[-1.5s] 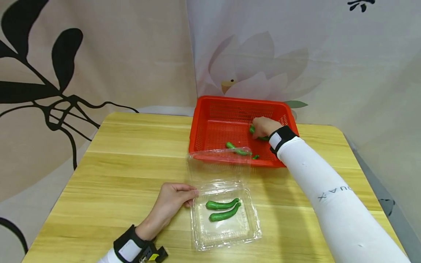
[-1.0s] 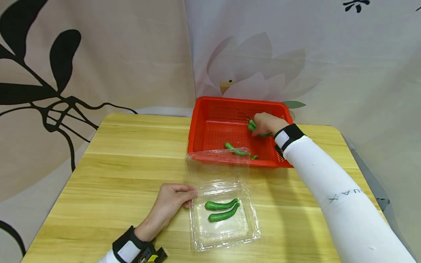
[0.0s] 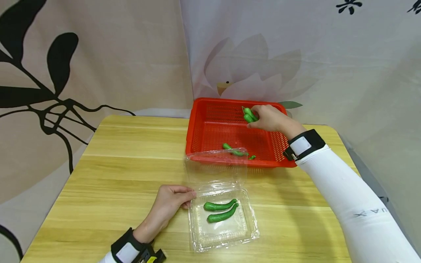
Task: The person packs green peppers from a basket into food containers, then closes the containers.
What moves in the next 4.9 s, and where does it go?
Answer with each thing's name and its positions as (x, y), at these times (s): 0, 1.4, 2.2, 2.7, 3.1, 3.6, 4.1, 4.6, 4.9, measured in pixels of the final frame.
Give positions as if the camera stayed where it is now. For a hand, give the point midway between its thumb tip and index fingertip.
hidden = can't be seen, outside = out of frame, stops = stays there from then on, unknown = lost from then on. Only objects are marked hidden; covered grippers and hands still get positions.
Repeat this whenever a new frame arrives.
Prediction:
pair of green peppers: (251, 116) (254, 122) (254, 139) (244, 162) (234, 182) (224, 204) (222, 221) (221, 225) (220, 225)
right hand: (247, 123) (249, 127) (247, 145) (237, 168) (229, 187) (221, 208) (220, 226) (222, 229) (222, 230)

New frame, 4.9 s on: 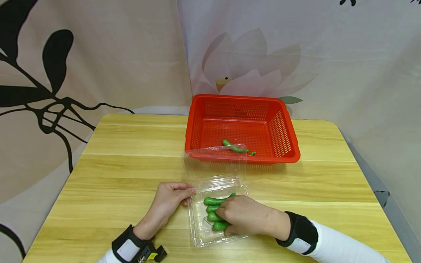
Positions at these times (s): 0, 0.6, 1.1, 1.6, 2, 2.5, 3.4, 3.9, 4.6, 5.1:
right hand: (222, 227) (222, 226) (222, 226) (221, 224) (220, 219) (220, 184) (225, 123) (223, 130) (230, 144) (232, 143)

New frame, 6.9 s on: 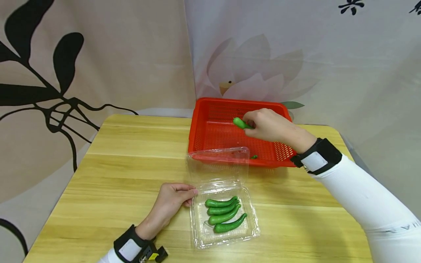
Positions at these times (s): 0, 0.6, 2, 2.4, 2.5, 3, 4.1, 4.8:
green pepper: (244, 125) (247, 126) (234, 178) (230, 195) (229, 201) (225, 215) (226, 221) (229, 221)
right hand: (244, 130) (245, 129) (232, 181) (229, 198) (227, 203) (225, 218) (224, 221) (231, 188)

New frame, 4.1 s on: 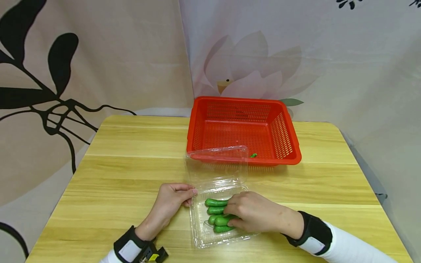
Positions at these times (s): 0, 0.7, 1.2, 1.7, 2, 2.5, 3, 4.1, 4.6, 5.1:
green pepper with thin stem: (253, 156) (253, 156) (253, 156) (253, 156) (253, 156) (253, 156) (253, 156) hidden (238, 154) (238, 144)
right hand: (224, 221) (230, 188) (236, 158) (237, 128) (235, 126) (230, 144) (235, 154) (236, 156) (236, 155) (239, 148)

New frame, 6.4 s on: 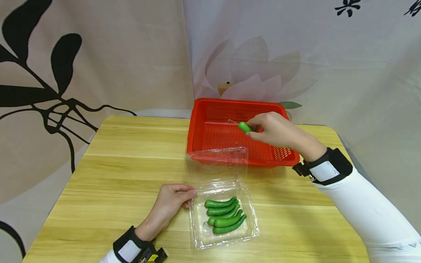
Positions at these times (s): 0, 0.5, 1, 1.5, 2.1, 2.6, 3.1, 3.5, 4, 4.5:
green pepper with thin stem: (248, 129) (250, 138) (247, 162) (233, 191) (227, 209) (225, 210) (225, 212) (226, 212) (227, 211) (237, 206)
right hand: (244, 135) (245, 142) (242, 167) (227, 194) (224, 211) (222, 214) (222, 214) (221, 213) (220, 213) (223, 204)

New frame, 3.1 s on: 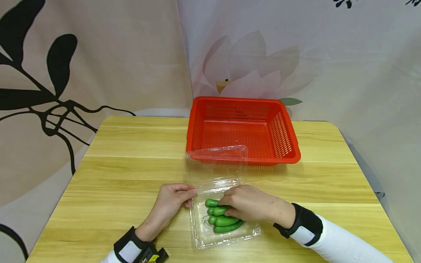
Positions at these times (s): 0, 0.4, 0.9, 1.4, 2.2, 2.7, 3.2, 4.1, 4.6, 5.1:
clear plastic clamshell container: (221, 199) (221, 200) (221, 200) (222, 199) (226, 197) (227, 196) (229, 195) (229, 198) stops
green pepper with thin stem: (224, 211) (225, 211) (225, 211) (234, 206) stops
left hand: (195, 190) (194, 190) (194, 190) (195, 189) (199, 184) (201, 183) (202, 181) (202, 180) (200, 180) (196, 179)
right hand: (222, 213) (221, 213) (220, 212) (223, 203) (253, 149) (255, 149) (258, 152) (263, 174) (264, 201) (261, 217)

